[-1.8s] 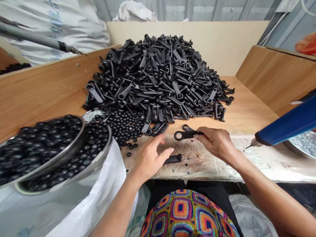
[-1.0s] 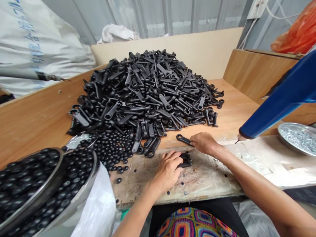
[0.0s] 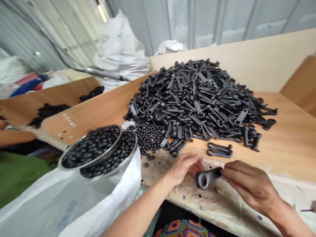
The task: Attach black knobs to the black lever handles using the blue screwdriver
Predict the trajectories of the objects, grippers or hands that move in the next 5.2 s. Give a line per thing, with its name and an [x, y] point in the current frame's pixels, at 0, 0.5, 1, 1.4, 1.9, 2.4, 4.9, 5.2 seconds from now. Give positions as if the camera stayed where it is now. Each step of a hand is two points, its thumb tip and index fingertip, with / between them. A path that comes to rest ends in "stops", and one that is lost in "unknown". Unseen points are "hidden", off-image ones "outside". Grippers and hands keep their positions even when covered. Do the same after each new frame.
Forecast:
black lever handle: [209, 177] [148, 205] [142, 192] [177, 185] [199, 192] [202, 186] [218, 162] [218, 162]
small round black knob: hidden [153, 164] [154, 161] [187, 186] [215, 200] [214, 193] [231, 161] [231, 161]
left hand: [198, 157]/[203, 166] [151, 208]/[158, 198] [146, 189]/[150, 181] [177, 189]/[180, 171] [198, 197]/[201, 178] [200, 193]/[205, 175] unknown
right hand: [228, 179]/[219, 176] [157, 165]/[157, 168] [155, 162]/[154, 162] [190, 190]/[186, 182] [219, 202]/[211, 195] [217, 193]/[210, 196] unknown

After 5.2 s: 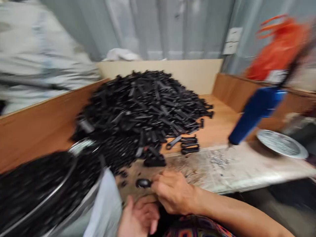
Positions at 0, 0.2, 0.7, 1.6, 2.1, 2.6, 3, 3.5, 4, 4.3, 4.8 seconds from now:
black lever handle: [145, 183] outside outside [166, 193] [173, 192] [176, 188] [174, 185] [180, 187] [177, 175] [178, 177] [189, 162]
small round black knob: hidden hidden [119, 188] [184, 185] [192, 190] [190, 181] [183, 181] [184, 182] [185, 173] [190, 164] [197, 153]
right hand: [155, 194]/[152, 192] outside [125, 187]/[125, 189] [186, 187]/[182, 186] [191, 195]/[187, 194] [192, 182]/[186, 179] [185, 182]/[181, 182] [185, 181]/[182, 182] [189, 167]/[182, 167] [188, 179]/[181, 172] [197, 155]/[200, 156]

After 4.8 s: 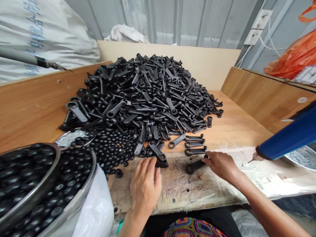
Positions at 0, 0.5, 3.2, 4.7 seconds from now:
black lever handle: [177, 141] [173, 143] [188, 193] [193, 196]
small round black knob: hidden hidden [207, 190] [205, 197]
left hand: [158, 169]/[157, 159] [149, 182]/[152, 174] [196, 201]/[200, 186] [190, 192]/[190, 178]
right hand: [206, 159]/[210, 161] [179, 144]/[175, 145] [213, 197]/[206, 188] [208, 195]/[202, 195]

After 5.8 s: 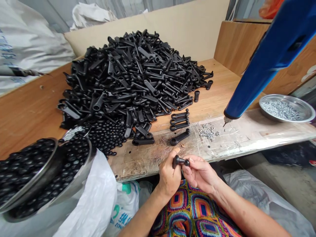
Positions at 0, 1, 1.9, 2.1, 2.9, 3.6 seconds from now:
black lever handle: [176, 161] [172, 161] [177, 159] [178, 161] [178, 151] [180, 140]
small round black knob: [187, 163] [188, 156] [182, 158] [183, 159] hidden hidden
left hand: [175, 160]/[178, 149] [175, 160]/[178, 150] [174, 158]/[178, 147] [174, 157]/[176, 148] [184, 154]/[186, 153] [173, 142]/[176, 142]
right hand: [190, 160]/[185, 163] [189, 157]/[185, 157] [185, 154]/[183, 157] [185, 155]/[185, 159] [189, 157]/[182, 150] [187, 135]/[189, 138]

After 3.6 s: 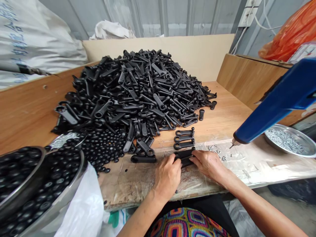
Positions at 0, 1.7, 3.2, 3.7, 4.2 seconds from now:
black lever handle: [144, 159] [100, 208] hidden hidden hidden
left hand: [178, 164]/[180, 164] [93, 210]/[98, 198] unknown
right hand: [193, 157]/[195, 160] [115, 164]/[115, 167] unknown

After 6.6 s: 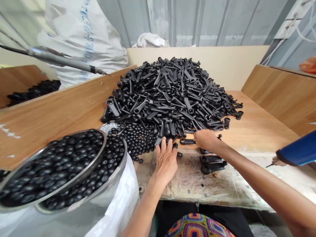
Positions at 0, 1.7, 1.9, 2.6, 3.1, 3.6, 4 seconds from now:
black lever handle: hidden hidden outside [199, 183] [196, 186] [204, 187] [196, 181]
small round black knob: hidden [179, 173] [202, 182] [216, 187] [209, 182] [214, 187] [206, 181]
right hand: [196, 138]/[198, 139] [179, 182]/[175, 175] [203, 190]/[197, 179] [216, 194]/[213, 186] [210, 186]/[205, 179] [216, 191]/[213, 182] [206, 186]/[201, 181]

